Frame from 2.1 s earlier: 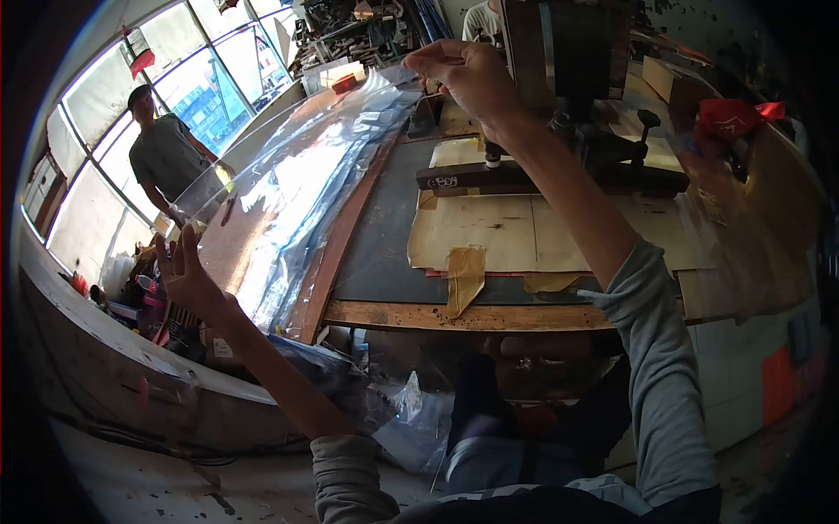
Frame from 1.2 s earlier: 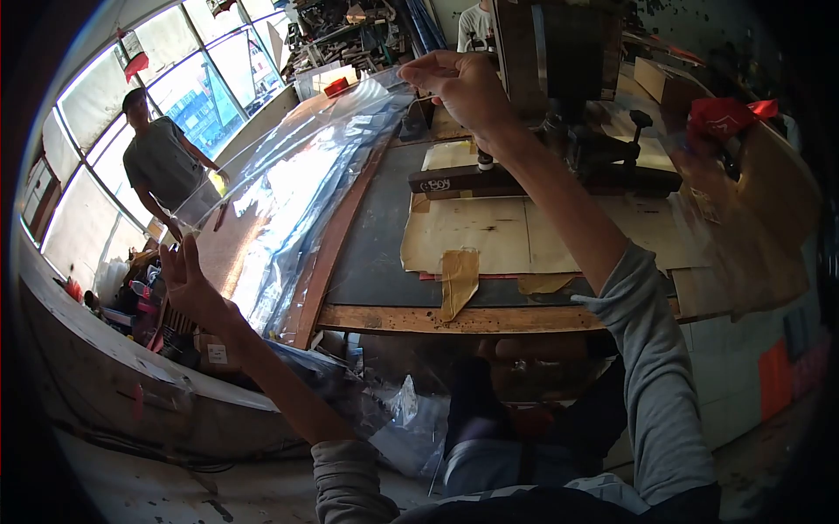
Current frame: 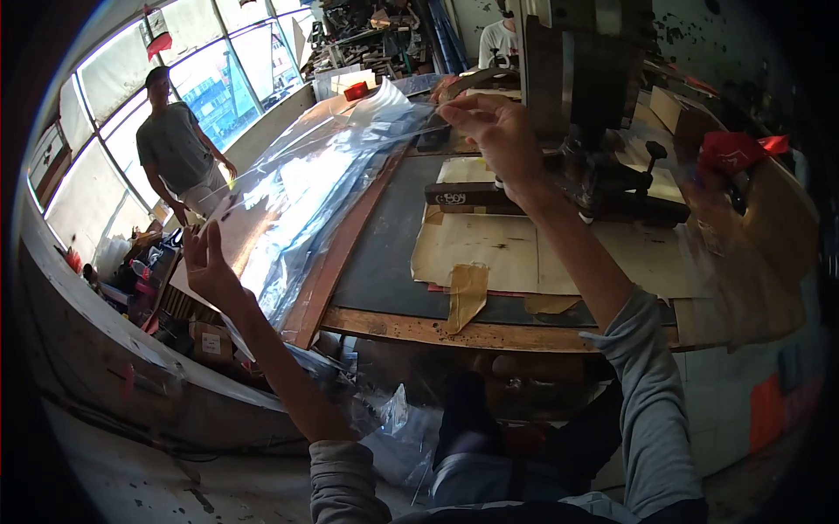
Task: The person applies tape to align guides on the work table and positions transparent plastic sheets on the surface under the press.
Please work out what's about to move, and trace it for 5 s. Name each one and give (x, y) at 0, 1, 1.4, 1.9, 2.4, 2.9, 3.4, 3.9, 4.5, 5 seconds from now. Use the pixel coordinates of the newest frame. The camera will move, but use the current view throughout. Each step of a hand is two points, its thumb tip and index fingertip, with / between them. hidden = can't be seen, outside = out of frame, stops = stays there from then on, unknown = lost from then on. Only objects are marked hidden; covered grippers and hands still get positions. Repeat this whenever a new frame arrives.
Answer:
long clear plastic sheet: (312, 165) (340, 99) (377, 83) (618, 385) (607, 434) (597, 435) (591, 432) (590, 427) (591, 421) (575, 348)
left hand: (214, 224)/(189, 228) (263, 123)/(243, 135) (255, 107)/(248, 96) (451, 311)/(402, 262) (455, 371)/(411, 333) (432, 391)/(391, 359) (424, 378)/(391, 356) (435, 378)/(410, 354) (454, 380)/(434, 362) (514, 333)/(507, 309)
right hand: (438, 112)/(441, 111) (429, 68)/(431, 71) (514, 52)/(513, 60) (780, 312)/(780, 298) (764, 358)/(769, 356) (735, 395)/(748, 366) (719, 401)/(740, 367) (718, 399)/(738, 368) (724, 387)/(738, 360) (643, 343)/(656, 322)

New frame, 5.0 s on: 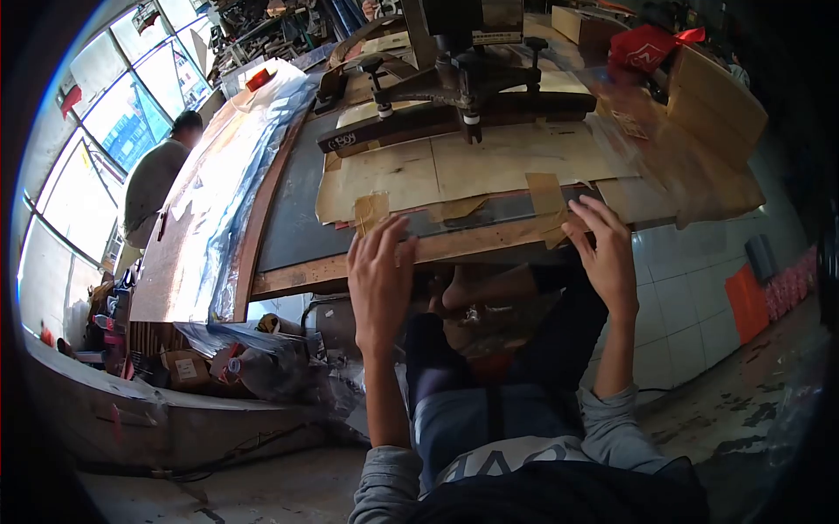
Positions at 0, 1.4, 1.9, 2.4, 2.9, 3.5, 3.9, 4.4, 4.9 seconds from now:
long clear plastic sheet: (488, 242) (503, 260) (509, 304) (517, 274) (470, 73) (472, 89) (470, 90) (467, 94) (465, 96)
left hand: (416, 241)/(403, 220) (462, 267)/(457, 234) (454, 362)/(440, 321) (393, 260)/(343, 221) (324, 117)/(252, 89) (324, 142)/(265, 114) (318, 151)/(257, 131) (321, 159)/(262, 141) (330, 163)/(275, 143)
right hand: (565, 224)/(576, 202) (543, 233)/(565, 208) (591, 265)/(600, 236) (648, 253)/(666, 224) (643, 143)/(666, 100) (626, 149)/(645, 108) (622, 152)/(638, 112) (617, 157)/(634, 114) (614, 151)/(625, 113)

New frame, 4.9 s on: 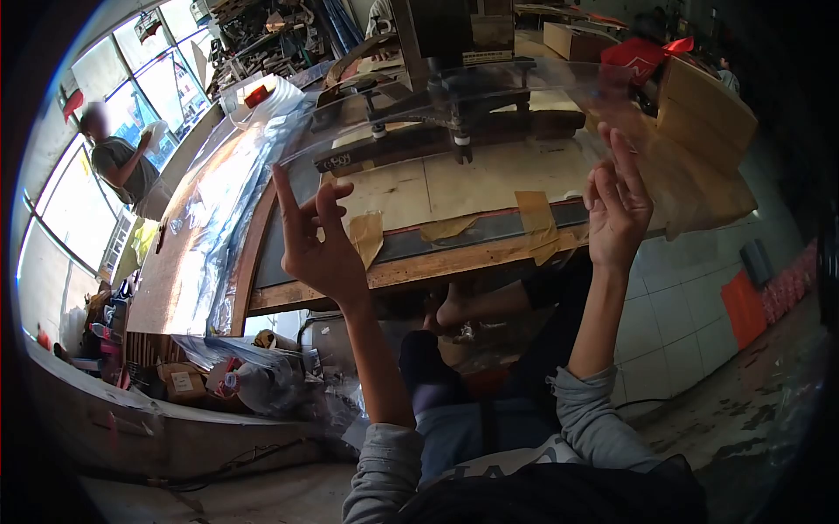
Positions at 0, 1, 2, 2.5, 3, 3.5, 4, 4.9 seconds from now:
long clear plastic sheet: (452, 121) (478, 323) hidden hidden hidden hidden hidden hidden
translucent plastic sleeve: hidden hidden (643, 153) (643, 153) (673, 145) (714, 143) (674, 165) (482, 251)
left hand: (324, 185)/(273, 165) (329, 374)/(328, 366) (536, 331)/(539, 301) (556, 328)/(569, 289) (618, 205)/(603, 178) (648, 181)/(645, 160) (591, 115)/(596, 117) (413, 229)/(403, 188)
right hand: (599, 169)/(609, 130) (622, 259)/(631, 216) (607, 298)/(607, 236) (687, 244)/(691, 221) (752, 132)/(751, 130) (797, 153)/(798, 148) (767, 234)/(765, 226) (490, 200)/(491, 172)

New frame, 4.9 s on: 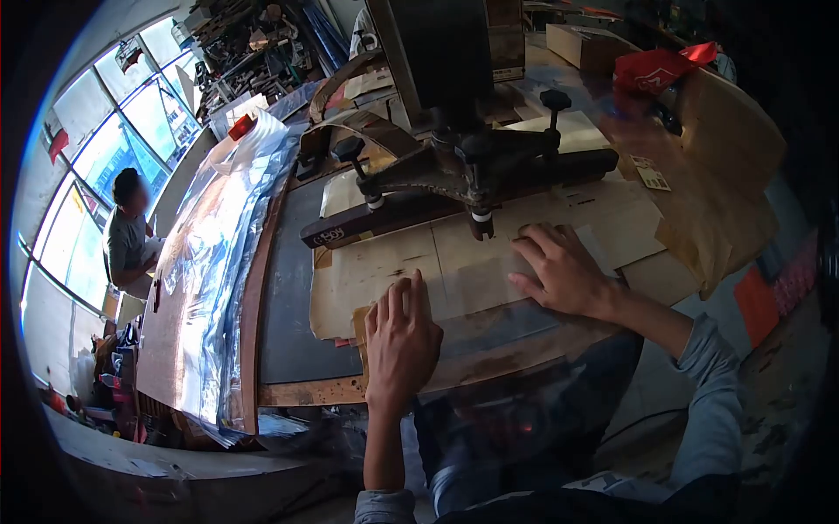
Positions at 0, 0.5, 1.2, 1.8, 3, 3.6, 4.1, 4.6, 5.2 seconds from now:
translucent plastic sleeve: (505, 334) (511, 352) (506, 341) (509, 341) (518, 345) (507, 356) (503, 371) (504, 374) (508, 381)
left hand: (428, 326)/(412, 277) (434, 317)/(423, 288) (439, 315)/(428, 279) (446, 321)/(441, 281) (445, 331)/(437, 323) (417, 345)/(402, 337) (421, 333)/(403, 338) (405, 324)/(393, 330) (354, 344)/(373, 324)
right hand: (515, 284)/(515, 244) (527, 281)/(529, 254) (528, 277)/(529, 249) (529, 282)/(534, 266) (575, 287)/(596, 255) (595, 293)/(586, 276) (600, 292)/(593, 286) (610, 302)/(613, 295) (645, 309)/(642, 304)

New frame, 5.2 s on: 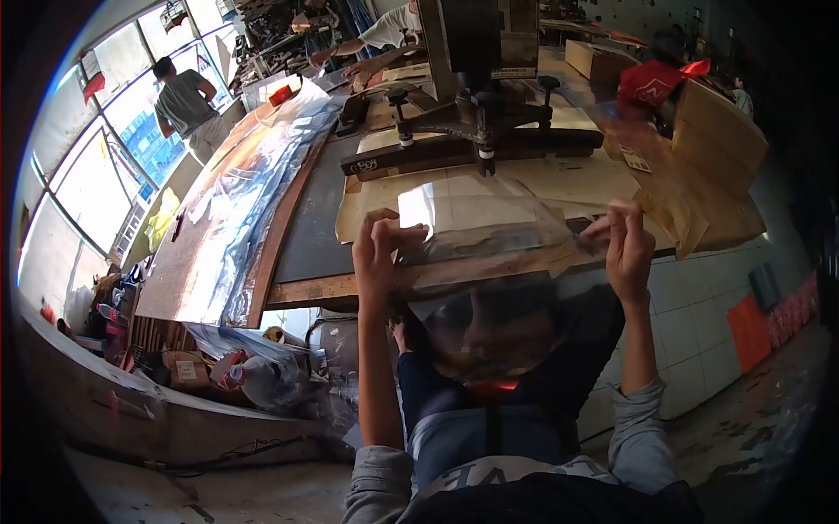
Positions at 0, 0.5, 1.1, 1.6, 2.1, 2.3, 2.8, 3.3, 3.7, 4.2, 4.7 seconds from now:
translucent plastic sleeve: (498, 282) (515, 300) (493, 334) (488, 314) (486, 286) (485, 286) (481, 285) (485, 282) (484, 276) stops
left hand: (379, 218)/(395, 213) (421, 332)/(399, 205) (408, 301)/(348, 251) (417, 315)/(372, 261) (397, 254)/(375, 200) (411, 254)/(424, 228) (416, 258)/(426, 227) (413, 248)/(427, 220) (411, 231)/(426, 210) (409, 237)/(426, 207) (403, 232)/(420, 209)
right hand: (608, 211)/(605, 207) (668, 195)/(652, 194) (650, 210)/(631, 212) (572, 201)/(576, 206) (554, 182)/(558, 184) (534, 183)/(552, 185) (531, 222)/(541, 196) (527, 215)/(542, 190) (528, 205)/(539, 183) stops

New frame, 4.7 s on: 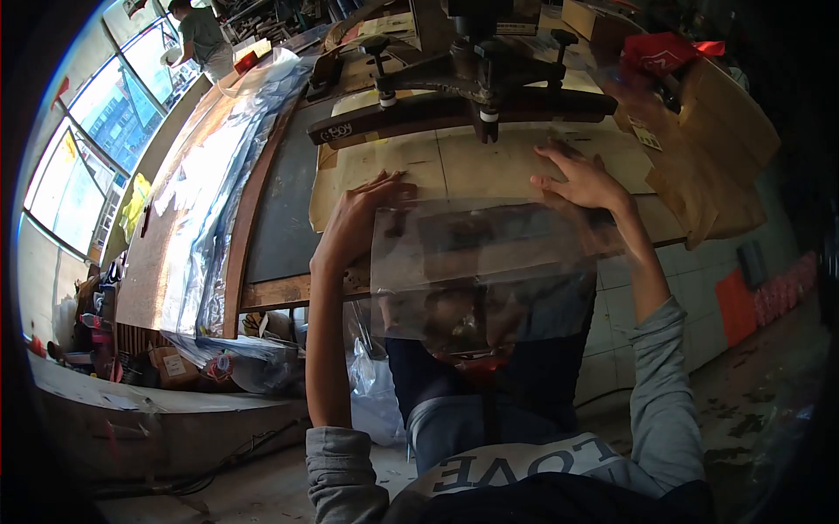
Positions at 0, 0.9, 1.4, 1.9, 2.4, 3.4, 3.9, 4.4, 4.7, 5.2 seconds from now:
translucent plastic sleeve: (481, 262) (482, 263) (479, 260) (481, 264) (476, 268) (476, 268) (477, 268) (476, 266) (486, 267) (495, 250)
right hand: (532, 182)/(539, 149) (532, 182)/(541, 148) (534, 178)/(541, 148) (534, 223)/(548, 193) (532, 230)/(548, 190) (532, 228)/(548, 191) (532, 228)/(549, 190) (534, 227)/(548, 189) (599, 205)/(599, 187) (620, 193)/(609, 182)

